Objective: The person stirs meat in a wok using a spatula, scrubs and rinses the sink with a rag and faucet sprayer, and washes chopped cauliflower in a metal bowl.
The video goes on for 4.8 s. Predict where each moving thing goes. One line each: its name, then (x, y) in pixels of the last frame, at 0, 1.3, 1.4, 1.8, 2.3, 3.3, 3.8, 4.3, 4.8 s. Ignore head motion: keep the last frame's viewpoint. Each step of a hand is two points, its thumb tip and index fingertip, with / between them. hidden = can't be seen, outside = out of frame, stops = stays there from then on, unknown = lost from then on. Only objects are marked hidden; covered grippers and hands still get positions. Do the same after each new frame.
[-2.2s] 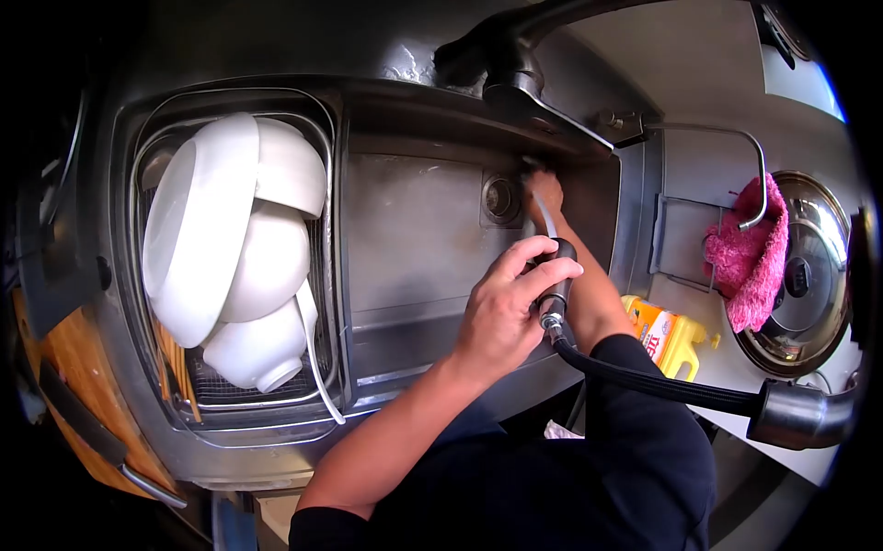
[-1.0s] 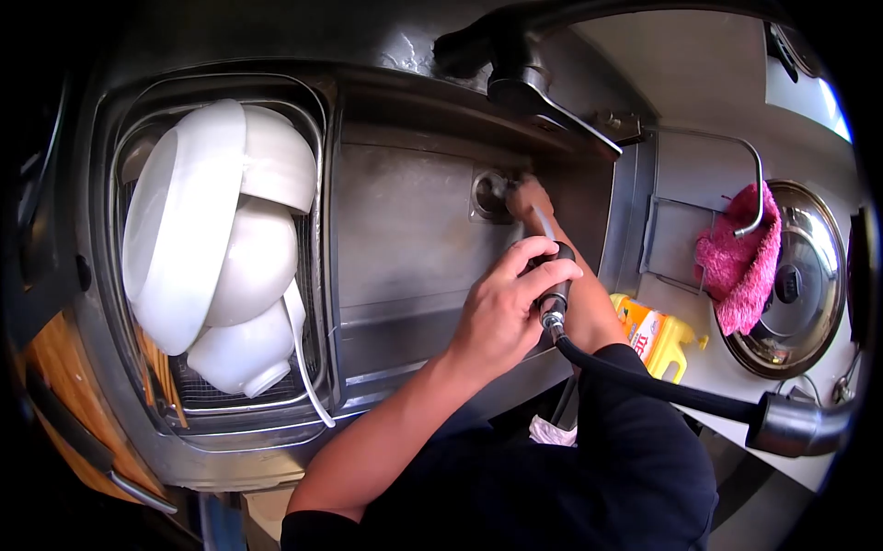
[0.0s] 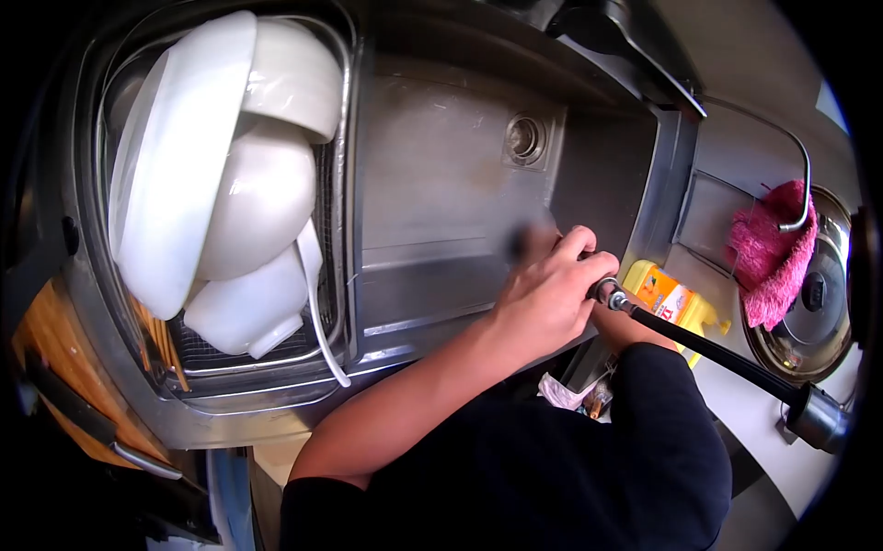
pull-out faucet sprayer: (593, 285) (513, 337) (507, 354) (496, 409) (489, 420) (220, 506) (70, 343) (91, 326) (60, 277)
small gray rag: (520, 244) (429, 198) (443, 208) (412, 212) (369, 231) (447, 227) (453, 244) (496, 220) (495, 235)
metal drain basket with white dishes: (225, 200) (225, 200) (225, 200) (225, 200) (224, 199) (303, 202) (295, 213) stops
left hand: (589, 292)/(610, 269) (499, 347)/(532, 323) (494, 361)/(533, 339) (464, 414)/(517, 395) (471, 424)/(520, 407) (260, 512)/(224, 526) (105, 383)/(61, 318) (131, 386)/(97, 293) (79, 302)/(49, 252)
right hand: (512, 235)/(516, 234) (428, 212)/(418, 207) (449, 223)/(438, 219) (413, 183)/(391, 189) (348, 204)/(355, 198) (432, 188)/(441, 187) (433, 197)/(436, 196) (511, 180)/(491, 189) (504, 195)/(492, 206)

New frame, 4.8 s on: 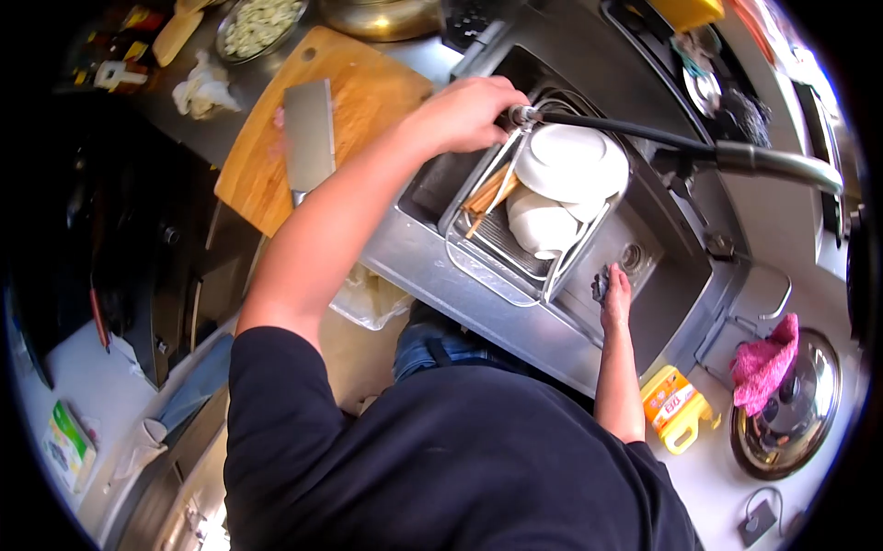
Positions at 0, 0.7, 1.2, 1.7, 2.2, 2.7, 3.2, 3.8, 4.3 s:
pull-out faucet sprayer: (510, 117) (540, 136) (526, 168) (545, 130) (566, 139) (530, 106) (480, 154) (506, 171) (585, 264)
small gray rag: (600, 285) (601, 292) (597, 284) (600, 290) (592, 286) (586, 289) (587, 295) (585, 279) (574, 246)
metal drain basket with white dishes: (541, 200) (541, 200) (541, 200) (541, 200) (541, 200) (541, 200) (541, 200) (541, 200) (532, 174)
left hand: (501, 130)/(522, 109) (529, 152)/(557, 134) (517, 172)/(532, 151) (541, 144)/(562, 125) (562, 146)/(585, 129) (525, 122)/(545, 99) (473, 182)/(484, 147) (506, 197)/(519, 168) (582, 283)/(593, 254)
right hand: (616, 264)/(606, 269) (617, 271)/(606, 277) (613, 264)/(603, 272) (616, 267)/(607, 276) (607, 266)/(597, 273) (609, 274)/(596, 279) (610, 278)/(597, 284) (609, 252)/(600, 246) (586, 223)/(576, 214)

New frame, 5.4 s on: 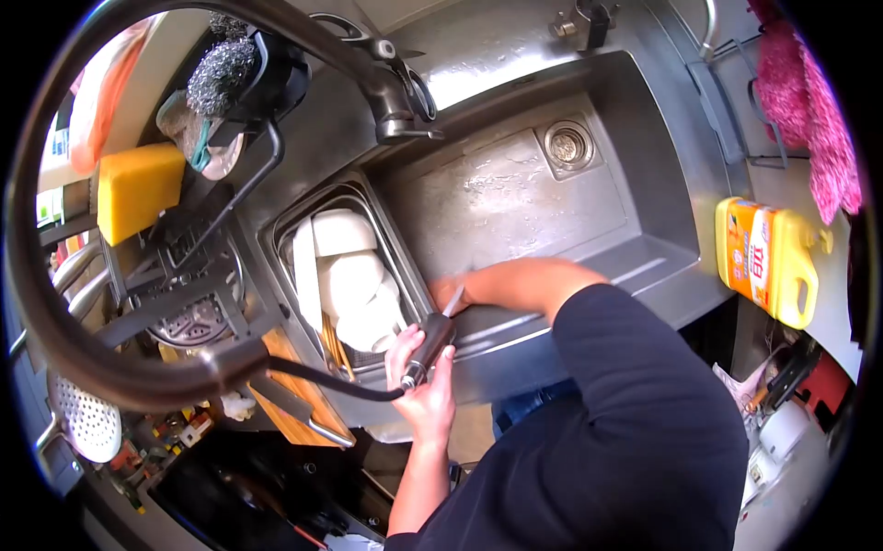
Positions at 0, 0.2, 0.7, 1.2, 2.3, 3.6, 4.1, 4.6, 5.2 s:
pull-out faucet sprayer: (429, 344) (426, 323) (444, 270) (438, 264) (384, 264) (514, 292) (472, 292) (446, 311) (523, 289)
small gray rag: hidden hidden (427, 221) (547, 142) (407, 159) (656, 198) (508, 317) hidden hidden
left hand: (447, 351)/(420, 335) (446, 327)/(418, 313) (464, 275)/(432, 259) (459, 268)/(423, 255) (410, 265)/(375, 255) (528, 309)/(518, 275) (482, 313)/(473, 280) (453, 326)/(447, 295) (534, 314)/(527, 275)
right hand: (431, 309)/(430, 305) (400, 242)/(396, 242) (429, 257)/(413, 236) (542, 144)/(551, 131) (410, 129)/(400, 128) (656, 231)/(658, 224) (528, 317)/(508, 319) (466, 323)/(459, 319) (481, 308)/(464, 297)

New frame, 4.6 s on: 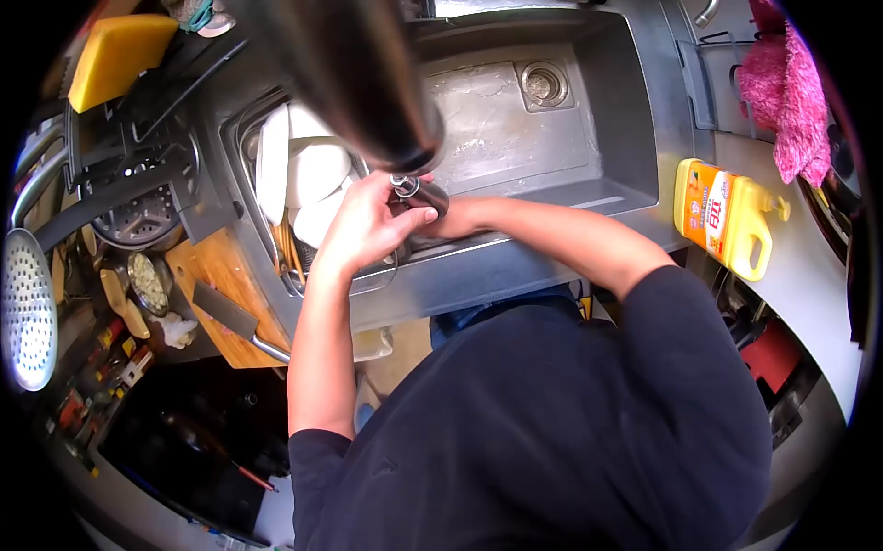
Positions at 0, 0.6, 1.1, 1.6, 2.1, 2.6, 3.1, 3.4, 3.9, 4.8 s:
pull-out faucet sprayer: (421, 197) (501, 182) (586, 197) (598, 164) (554, 145) (548, 154) (572, 157) (563, 152) (553, 148) (545, 146)
small gray rag: hidden hidden (627, 139) (637, 191) (640, 175) (623, 138) (630, 156) (642, 181) (636, 105) (635, 181)
left hand: (426, 214)/(424, 181) (510, 207)/(506, 170) (598, 218)/(592, 179) (611, 182)/(602, 147) (565, 162)/(557, 129) (558, 171)/(549, 138) (584, 176)/(576, 145) (578, 171)/(569, 138) (565, 167)/(557, 136) (556, 165)/(549, 132)
right hand: (425, 230)/(416, 227) (445, 211)/(430, 197) (643, 142)/(632, 136) (647, 208)/(648, 207) (655, 188)/(654, 182) (634, 153)/(633, 148) (647, 169)/(645, 167) (662, 198)/(660, 180) (654, 118)/(648, 106) (658, 192)/(653, 180)

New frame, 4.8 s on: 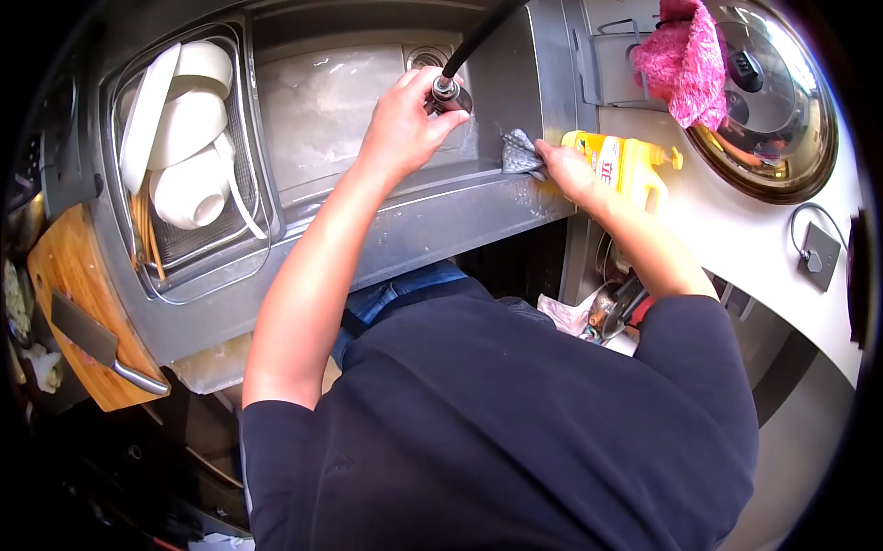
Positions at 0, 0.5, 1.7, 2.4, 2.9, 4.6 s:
pull-out faucet sprayer: (450, 96) (442, 88) (451, 64) (444, 42) (493, 7) (554, 6)
small gray rag: (520, 153) (494, 70) (433, 74) (445, 60) hidden (460, 152)
left hand: (460, 115)/(456, 82) (457, 108)/(448, 77) (478, 81)/(465, 49) (473, 61)/(458, 24) (543, 36)/outside (34, 290)/(32, 277)
right hand: (545, 161)/(539, 151) (503, 96)/(510, 98) (442, 54)/(426, 54) (456, 29)/(430, 34) (385, 22)/(350, 19) (459, 114)/(449, 132)

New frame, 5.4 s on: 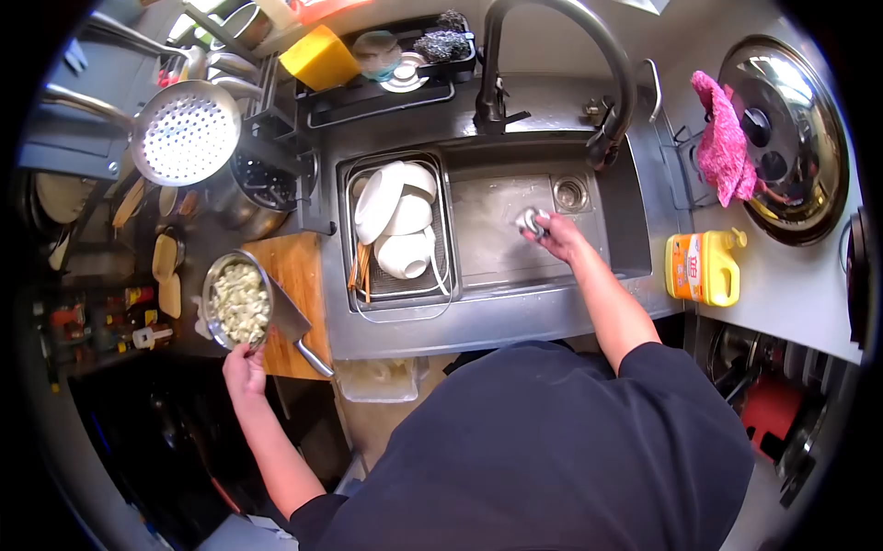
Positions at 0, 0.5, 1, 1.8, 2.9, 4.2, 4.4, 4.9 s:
small gray rag: (531, 222) (475, 170) hidden hidden hidden hidden hidden hidden
metal bowl of chopped cauliflower: (239, 302) (310, 317) (381, 291) (530, 219) (534, 211) (557, 215) (557, 215) (570, 214)
left hand: (245, 343)/(246, 334) (312, 363)/(306, 345) (369, 334)/(364, 308) (489, 246)/(489, 229) (502, 216)/(491, 216) (548, 208)/(525, 206) (544, 209)/(524, 203) (549, 207)/(531, 206)
right hand: (534, 219)/(529, 215) (491, 171)/(486, 161) (462, 133)/(457, 109) (506, 233)/(506, 190) (511, 213)/(515, 182) (533, 209)/(535, 182) (533, 210)/(535, 182) unknown

